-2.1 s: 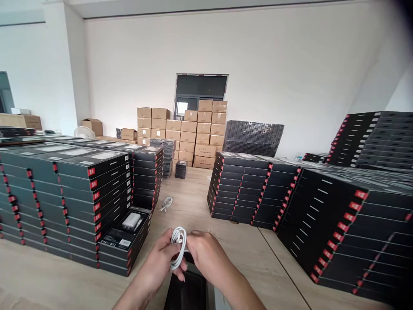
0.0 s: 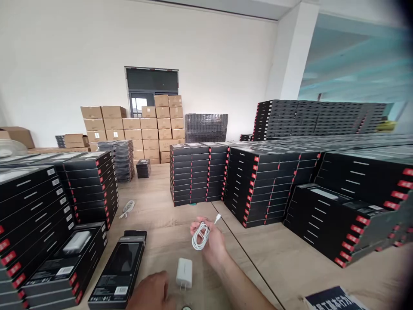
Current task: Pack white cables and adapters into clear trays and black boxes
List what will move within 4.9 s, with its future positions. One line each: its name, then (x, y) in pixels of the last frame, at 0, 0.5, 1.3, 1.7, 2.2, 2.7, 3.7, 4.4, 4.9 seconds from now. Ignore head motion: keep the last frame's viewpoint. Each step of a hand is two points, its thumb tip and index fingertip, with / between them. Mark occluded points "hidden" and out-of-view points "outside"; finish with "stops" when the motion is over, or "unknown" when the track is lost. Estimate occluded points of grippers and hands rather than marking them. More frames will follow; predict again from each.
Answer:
coiled white cable: (201, 236) (176, 245) (169, 253) (168, 260) (165, 261) (163, 260) (155, 258) (160, 261) (164, 263)
clear tray with white adapter: (185, 282) (166, 234) (162, 237) (163, 239) (162, 240) (163, 238) (150, 242) (156, 245) (160, 247)
right hand: (205, 219)/(201, 218) (189, 224)/(182, 216) (172, 240)/(168, 229) (173, 248)/(170, 244) (171, 247)/(171, 244) (166, 246)/(172, 245) (169, 243)/(168, 233) (170, 233)/(178, 238) (169, 231)/(172, 224)

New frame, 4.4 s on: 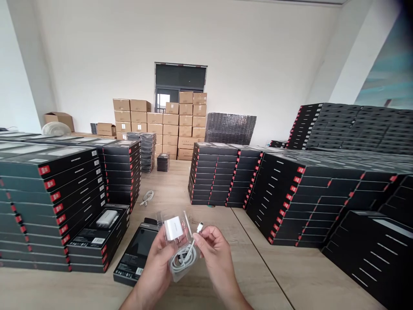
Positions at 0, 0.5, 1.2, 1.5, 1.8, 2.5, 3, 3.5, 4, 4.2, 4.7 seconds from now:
coiled white cable: (183, 258) (186, 261) (187, 269) (186, 270) (185, 270) (180, 267) (182, 263) (183, 259) (183, 257) (181, 259) (182, 266)
clear tray with white adapter: (178, 241) (181, 244) (184, 249) (182, 250) (181, 249) (178, 247) (177, 245) (177, 244) (176, 243) (175, 243) (177, 247)
left hand: (181, 240)/(182, 225) (186, 244)/(184, 221) (187, 253)/(190, 230) (187, 252)/(188, 230) (186, 252)/(187, 229) (181, 249)/(179, 228) (182, 248)/(181, 227) (184, 245)/(180, 225) (183, 243)/(180, 223) (183, 243)/(180, 222) (183, 250)/(182, 229)
right hand: (194, 233)/(201, 239) (193, 230)/(194, 224) (193, 235)/(189, 226) (192, 237)/(187, 226) (193, 235)/(187, 232) (193, 245)/(183, 227) (189, 239)/(187, 231) (189, 231)/(193, 235) (188, 229)/(185, 223) (187, 229)/(186, 219) (191, 234)/(182, 229)

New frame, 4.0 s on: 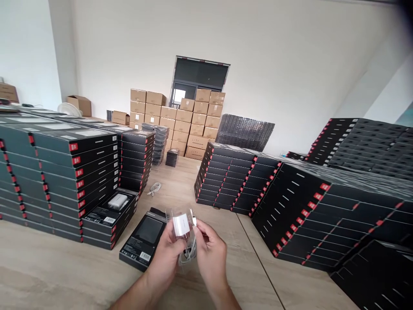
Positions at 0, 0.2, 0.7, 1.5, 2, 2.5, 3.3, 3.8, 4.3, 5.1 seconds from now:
coiled white cable: (188, 251) (186, 254) (186, 260) (182, 266) (176, 258) (183, 259) (185, 262) (185, 260) (181, 258) (181, 281)
clear tray with white adapter: (183, 237) (182, 237) (184, 241) (181, 245) (177, 241) (181, 241) (183, 243) (183, 241) (180, 239) (186, 257)
left hand: (191, 238)/(189, 218) (190, 238)/(189, 218) (189, 245)/(190, 224) (183, 250)/(186, 231) (178, 243)/(180, 222) (182, 247)/(184, 224) (189, 247)/(188, 227) (183, 246)/(186, 224) (177, 243)/(183, 219) (185, 252)/(188, 232)
right hand: (195, 226)/(193, 220) (195, 226)/(194, 216) (197, 231)/(189, 225) (193, 236)/(186, 232) (191, 250)/(185, 222) (198, 242)/(190, 223) (197, 246)/(190, 228) (202, 242)/(204, 219) (203, 238)/(195, 227) (209, 235)/(202, 228)

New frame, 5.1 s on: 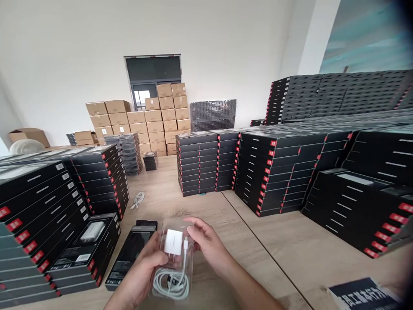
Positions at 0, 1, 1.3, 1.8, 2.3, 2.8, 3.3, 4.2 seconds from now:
coiled white cable: (172, 282) (171, 221) (170, 226) (176, 234) (182, 244) hidden hidden hidden
clear tray with white adapter: (173, 257) (183, 215) (181, 217) (186, 230) (186, 222) (180, 244) (180, 249) (178, 251)
black windowed product box: (131, 253) (154, 260) (145, 251) (162, 251) (182, 254) (176, 245) (176, 248) (176, 249)
left hand: (169, 252)/(172, 230) (166, 257)/(164, 228) (159, 250)/(160, 216) (166, 264)/(170, 220) unknown
right hand: (188, 226)/(184, 221) (202, 214)/(204, 204) (202, 215)/(203, 202) (197, 224)/(193, 219) (203, 212)/(196, 209) (193, 225)/(195, 218) (191, 232)/(194, 229) (192, 235)/(187, 238)

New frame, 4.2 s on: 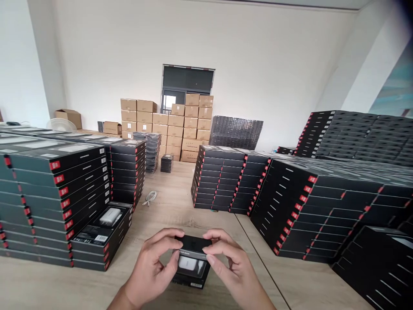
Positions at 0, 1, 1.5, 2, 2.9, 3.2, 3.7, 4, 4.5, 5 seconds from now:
coiled white cable: (150, 197) (150, 197) (150, 197) (150, 197) (173, 215) (188, 254) (191, 255) (192, 253) (192, 244) (187, 246)
clear tray with white adapter: (190, 264) (115, 204) (111, 208) stops
black windowed product box: (192, 262) (108, 214) (103, 216) stops
right hand: (210, 252)/(205, 254) (111, 207)/(124, 195) (94, 243)/(104, 211) (152, 216)/(150, 222) (181, 211)/(182, 216) (194, 239)/(194, 233) (202, 236)/(198, 226) (201, 233)/(197, 227) (209, 228)/(205, 233) (198, 239)/(195, 237)

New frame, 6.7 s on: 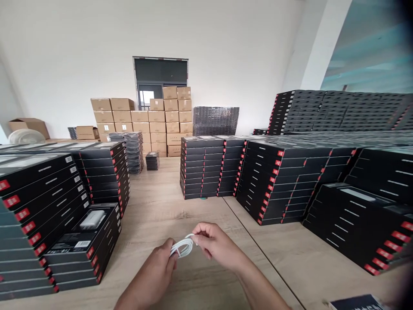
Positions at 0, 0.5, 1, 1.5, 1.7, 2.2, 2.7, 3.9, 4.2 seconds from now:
coiled white cable: (182, 247) (184, 257) (179, 246) (174, 242) (172, 241) (177, 247) (176, 246) (183, 254) (191, 250)
left hand: (182, 251)/(180, 261) (187, 262)/(183, 268) (183, 253)/(181, 256) (181, 247)/(182, 248) (179, 242)/(179, 244) (181, 242)/(182, 247) (179, 240)/(179, 246) (187, 248)/(188, 254) (195, 256)/(197, 249)
right hand: (191, 235)/(193, 242) (191, 243)/(194, 248) (182, 243)/(180, 239) (179, 239)/(176, 246) (181, 231)/(179, 237) (187, 238)/(187, 246) (188, 250)/(187, 265) (193, 220)/(189, 217) (193, 220)/(186, 230)

